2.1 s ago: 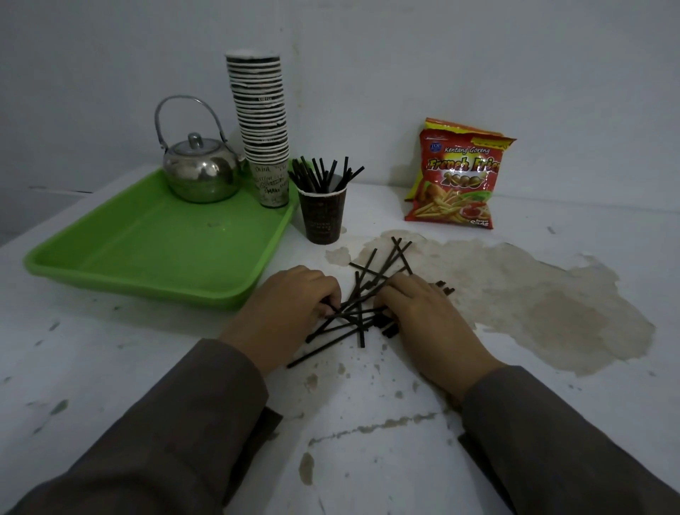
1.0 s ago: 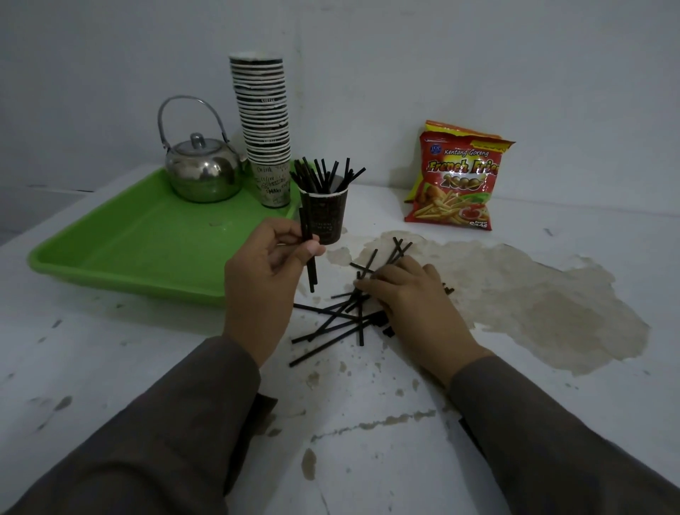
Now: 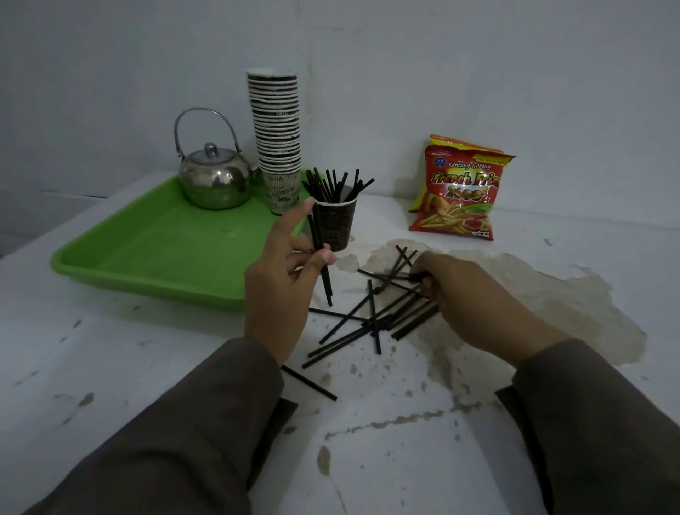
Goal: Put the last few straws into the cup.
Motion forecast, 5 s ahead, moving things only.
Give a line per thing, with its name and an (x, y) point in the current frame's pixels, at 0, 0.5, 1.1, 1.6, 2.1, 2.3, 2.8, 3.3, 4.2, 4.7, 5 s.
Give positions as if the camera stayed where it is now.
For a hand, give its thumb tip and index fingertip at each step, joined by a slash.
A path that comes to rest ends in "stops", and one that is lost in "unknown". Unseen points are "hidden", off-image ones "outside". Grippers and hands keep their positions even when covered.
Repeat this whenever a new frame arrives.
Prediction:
bunch of black straws: (321, 260) (302, 152) (310, 140) (313, 155) hidden hidden hidden hidden hidden hidden hidden
bunch of black straws: (412, 278) (396, 166) (360, 150) (354, 177) hidden hidden hidden hidden hidden hidden hidden
single black straw: (308, 382) (308, 382) (308, 382) (308, 382) (308, 382) (308, 382) (285, 366) (383, 314) hidden hidden hidden
bunch of black straws: hidden hidden hidden hidden (326, 312) (326, 312) (326, 312) (326, 312) (355, 307) (355, 319) (354, 307)
bunch of black straws: hidden hidden hidden hidden hidden hidden hidden hidden hidden (372, 329) (396, 313)
left hand: (328, 247)/(307, 196) (310, 157)/(256, 86) (315, 133)/(290, 76) (319, 154)/(308, 90) (305, 138)/(310, 119) (311, 198)/(331, 185) (320, 290)/(347, 274) (333, 292)/(348, 278) (340, 304)/(337, 304) (345, 313)/(345, 314) (341, 305)/(343, 306)
right hand: (423, 280)/(402, 276) (395, 166)/(389, 157) (353, 157)/(375, 103) (353, 183)/(361, 144) (358, 160)/(368, 125) (349, 226)/(340, 219) (283, 361)/(295, 352) (380, 314)/(385, 322) (412, 317)/(401, 310) (393, 330)/(379, 320) (407, 316)/(390, 292)

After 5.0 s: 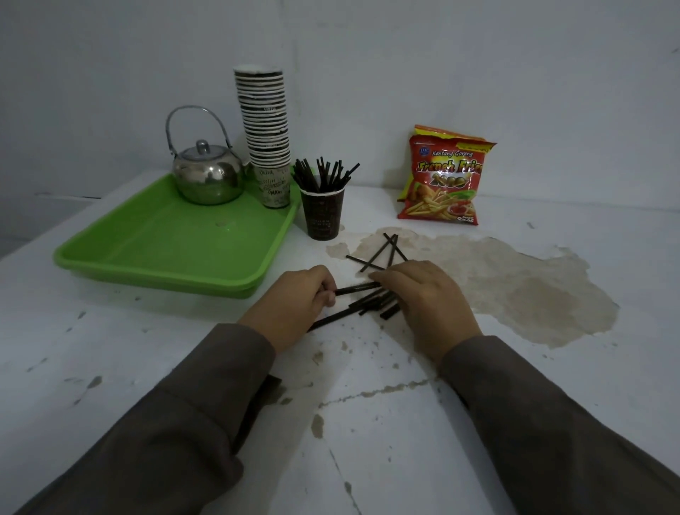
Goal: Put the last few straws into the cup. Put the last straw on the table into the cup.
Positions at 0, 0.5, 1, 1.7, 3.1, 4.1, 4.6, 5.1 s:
bunch of black straws: (344, 290) (329, 243) (292, 84) (316, 167) hidden hidden hidden hidden
bunch of black straws: (384, 294) (418, 222) (362, 115) (337, 178) hidden hidden hidden hidden
bunch of black straws: (336, 316) (336, 316) (336, 316) (336, 316) (362, 304) (367, 302) (377, 291) (358, 257)
bunch of black straws: hidden hidden hidden hidden (401, 307) (395, 301) (427, 272) (429, 242)
left hand: (331, 288)/(334, 290) (331, 231)/(334, 211) (296, 92)/(299, 79) (323, 166)/(315, 126) (364, 294)/(364, 295) (375, 301)/(372, 296) (374, 288)/(375, 288) (350, 225)/(356, 208)
right hand: (393, 297)/(377, 274) (417, 225)/(404, 215) (362, 112)/(356, 105) (341, 163)/(343, 137) (404, 299)/(395, 300) (406, 292)/(395, 294) (417, 252)/(401, 255) (438, 229)/(431, 227)

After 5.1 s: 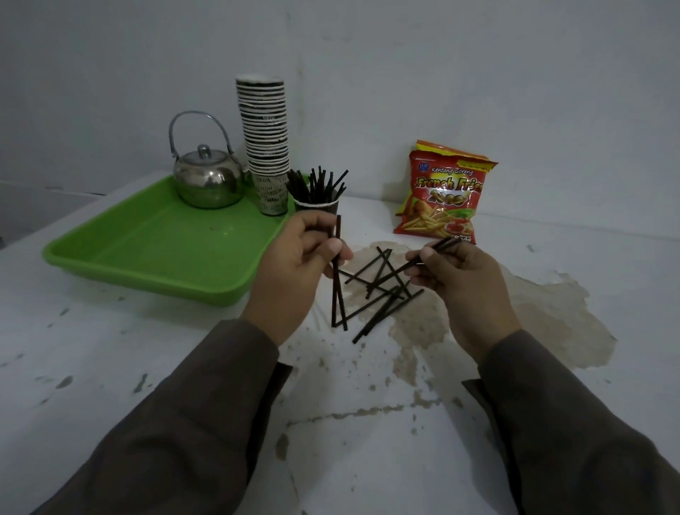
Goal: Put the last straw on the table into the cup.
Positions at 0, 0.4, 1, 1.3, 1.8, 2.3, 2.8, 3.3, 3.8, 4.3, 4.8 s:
bunch of black straws: (338, 273) (290, 128) (313, 170) hidden hidden hidden hidden hidden hidden hidden hidden
bunch of black straws: (416, 261) (365, 159) (323, 173) hidden hidden hidden hidden hidden hidden hidden hidden
bunch of black straws: hidden hidden hidden (376, 276) (376, 276) (378, 275) (384, 262) (365, 232) (319, 268) (316, 268) (331, 272)
bunch of black straws: hidden hidden hidden (396, 274) (396, 274) (388, 265) (398, 241) (400, 250) (352, 288) (344, 287) (397, 261)
left hand: (334, 240)/(339, 223) (279, 111)/(272, 79) (308, 170)/(313, 149) (303, 175)/(314, 141) (378, 245)/(384, 241) (381, 257)/(374, 265) (392, 244)/(389, 250) (366, 221)/(369, 217) (320, 256)/(316, 246) (314, 254)/(311, 247) (331, 261)/(332, 250)
right hand: (426, 248)/(419, 246) (375, 141)/(389, 116) (326, 181)/(317, 175) (367, 175)/(361, 157) (405, 254)/(404, 251) (393, 256)/(400, 269) (401, 239)/(400, 247) (399, 246)/(388, 240) (359, 282)/(365, 291) (346, 284)/(353, 296) (390, 249)/(382, 244)

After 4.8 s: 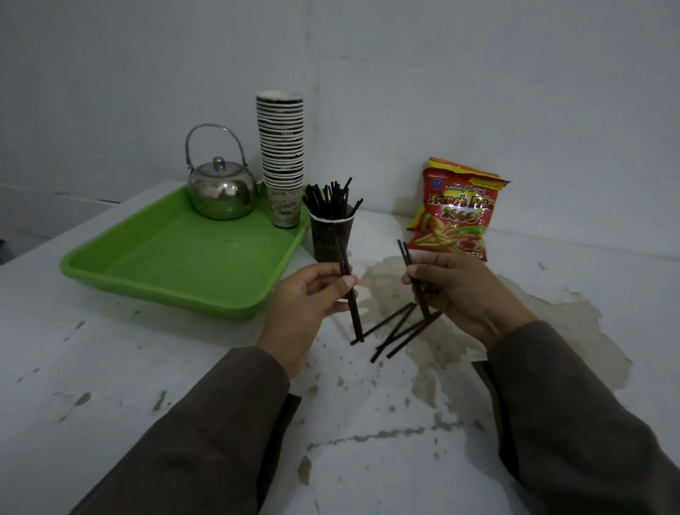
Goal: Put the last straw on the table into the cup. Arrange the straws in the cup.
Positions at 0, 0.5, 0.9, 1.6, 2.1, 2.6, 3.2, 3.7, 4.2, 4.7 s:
bunch of black straws: (350, 290) (303, 181) (307, 156) hidden hidden hidden hidden hidden hidden hidden
bunch of black straws: (414, 279) (367, 212) (365, 155) hidden hidden hidden hidden hidden hidden hidden
bunch of black straws: (382, 324) (382, 324) (382, 324) (382, 324) (382, 324) (403, 318) (398, 322) (407, 332) (400, 318) (360, 273)
bunch of black straws: (413, 334) (413, 334) (413, 334) (413, 334) (413, 334) (420, 339) (418, 336) (493, 311) (477, 316) (456, 312)
left hand: (351, 279)/(352, 268) (314, 187)/(282, 126) (309, 151)/(295, 104) (310, 202)/(317, 178) (388, 309)/(402, 292) (390, 323)/(396, 310) (374, 305)/(390, 297) (382, 323)/(401, 301) (383, 313)/(388, 303) (352, 263)/(341, 236)
right hand: (408, 268)/(400, 263) (365, 204)/(391, 144) (363, 159)/(391, 119) (363, 195)/(358, 175) (442, 325)/(425, 315) (411, 339)/(399, 323) (422, 334)/(412, 328) (491, 291)/(519, 263) (477, 299)/(522, 271) (455, 293)/(478, 266)

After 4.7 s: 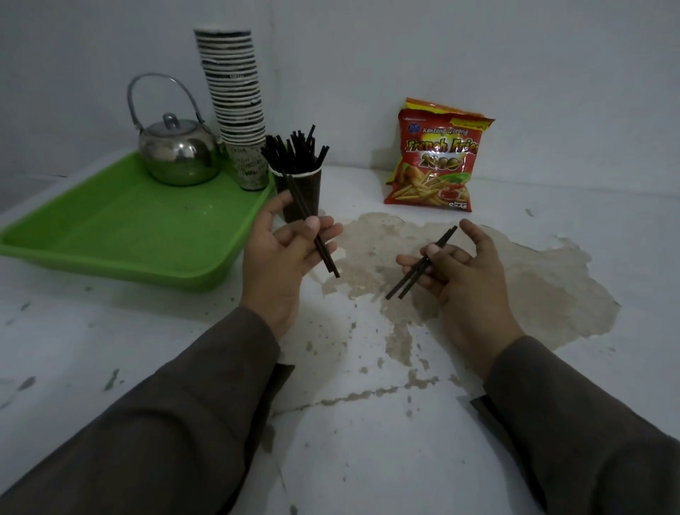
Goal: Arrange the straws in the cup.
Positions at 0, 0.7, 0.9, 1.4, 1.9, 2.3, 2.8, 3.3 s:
dark paper cup of straws: (299, 195) (299, 195) (299, 195) (299, 195) (299, 195) (313, 191) (332, 179) (341, 174)
bunch of black straws: (312, 226) (223, 56) (222, 89) (279, 143) hidden hidden hidden hidden
bunch of black straws: (422, 262) (319, 48) (296, 69) (287, 130) hidden hidden hidden hidden
left hand: (314, 219)/(299, 189) (234, 56)/outside (235, 94)/(193, 51) (285, 146)/(286, 142) (273, 162)/(252, 119) (302, 168)/(270, 136) (331, 181)/(314, 149) (332, 189)/(328, 158)
right hand: (432, 246)/(457, 215) (359, 70)/(401, 35) (330, 98)/(355, 57) (304, 153)/(300, 141) (303, 166)/(340, 125) (296, 186)/(337, 132) (323, 187)/(343, 157) (352, 185)/(358, 152)

